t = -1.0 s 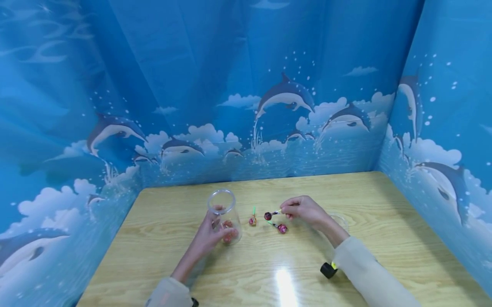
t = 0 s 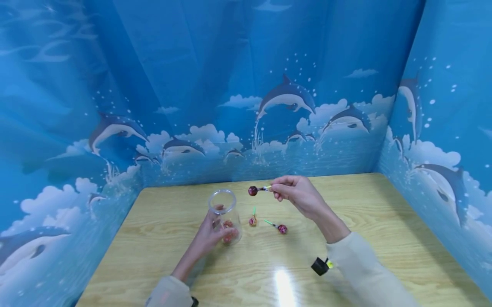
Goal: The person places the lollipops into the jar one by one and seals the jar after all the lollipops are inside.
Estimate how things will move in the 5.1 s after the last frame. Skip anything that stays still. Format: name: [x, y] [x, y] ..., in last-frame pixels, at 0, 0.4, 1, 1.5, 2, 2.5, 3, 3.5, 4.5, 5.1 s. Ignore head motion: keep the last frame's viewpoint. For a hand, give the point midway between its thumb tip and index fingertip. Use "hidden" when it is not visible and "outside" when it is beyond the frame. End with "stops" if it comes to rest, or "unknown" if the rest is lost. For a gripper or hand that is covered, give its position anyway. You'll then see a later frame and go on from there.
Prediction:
dark red lollipop with yellow stick: [256, 190] [243, 188] [225, 192] [219, 193] [225, 199] [221, 200] hidden hidden hidden hidden
right hand: [270, 186] [257, 184] [239, 187] [232, 186] [223, 187] [218, 188] [233, 185] [256, 188] [286, 213] [285, 221]

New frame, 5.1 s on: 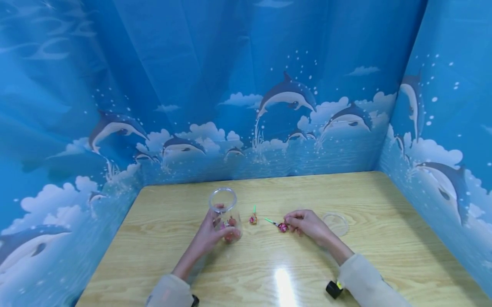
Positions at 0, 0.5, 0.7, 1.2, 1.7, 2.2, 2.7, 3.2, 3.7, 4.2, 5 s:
dark pink lollipop with green stick: [281, 227] [280, 230] [279, 232] [271, 238] [268, 238] [264, 235] [272, 228] [276, 212] [272, 198] [253, 189] [227, 188]
right hand: [285, 220] [283, 224] [282, 226] [273, 232] [268, 230] [272, 233] [280, 222] [287, 209] [283, 196] [265, 185] [239, 183]

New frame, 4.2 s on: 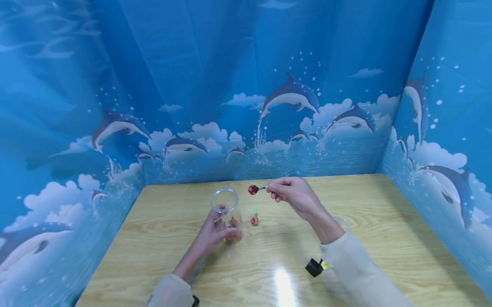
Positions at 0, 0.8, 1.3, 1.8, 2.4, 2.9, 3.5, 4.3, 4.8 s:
dark pink lollipop with green stick: [255, 189] [230, 188] [224, 192] [226, 200] hidden hidden hidden hidden hidden
right hand: [267, 186] [242, 184] [234, 185] [222, 188] [241, 183] [254, 194] [256, 205] [260, 212] [274, 219]

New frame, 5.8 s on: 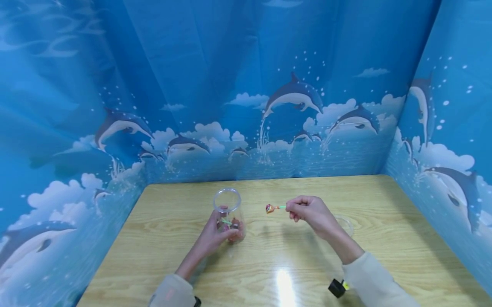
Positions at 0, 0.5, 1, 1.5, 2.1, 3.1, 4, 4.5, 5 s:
orange-pink lollipop with green stick: [273, 208] [264, 198] [253, 192] [236, 191] [227, 192] hidden hidden hidden hidden
right hand: [286, 208] [279, 196] [268, 189] [251, 187] [239, 186] [237, 182] [297, 189] [324, 199] [341, 210]

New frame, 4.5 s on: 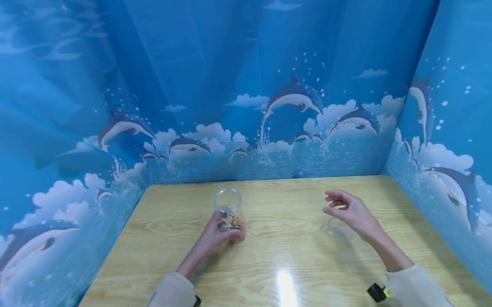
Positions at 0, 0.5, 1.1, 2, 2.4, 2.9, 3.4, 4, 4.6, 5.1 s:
clear round plastic jar lid: [341, 229] [341, 229] [341, 229] [337, 228] [319, 217] [288, 202] [260, 196] [254, 195] [249, 189] [232, 191]
right hand: [324, 199] [341, 210] [346, 226] [338, 227] [319, 217] [287, 201] [261, 196] [254, 195] [245, 189] [231, 191]

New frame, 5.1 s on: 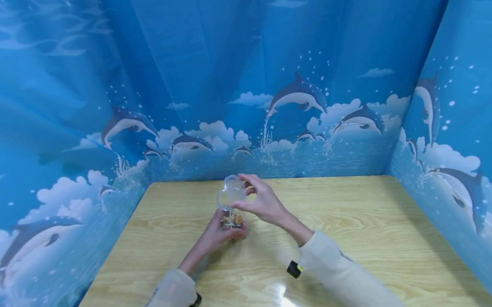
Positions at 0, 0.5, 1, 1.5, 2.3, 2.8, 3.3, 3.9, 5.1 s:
right hand: [234, 190] [229, 195] [229, 197] [228, 198] [236, 190] [235, 195] [241, 200] [232, 189] [237, 201]

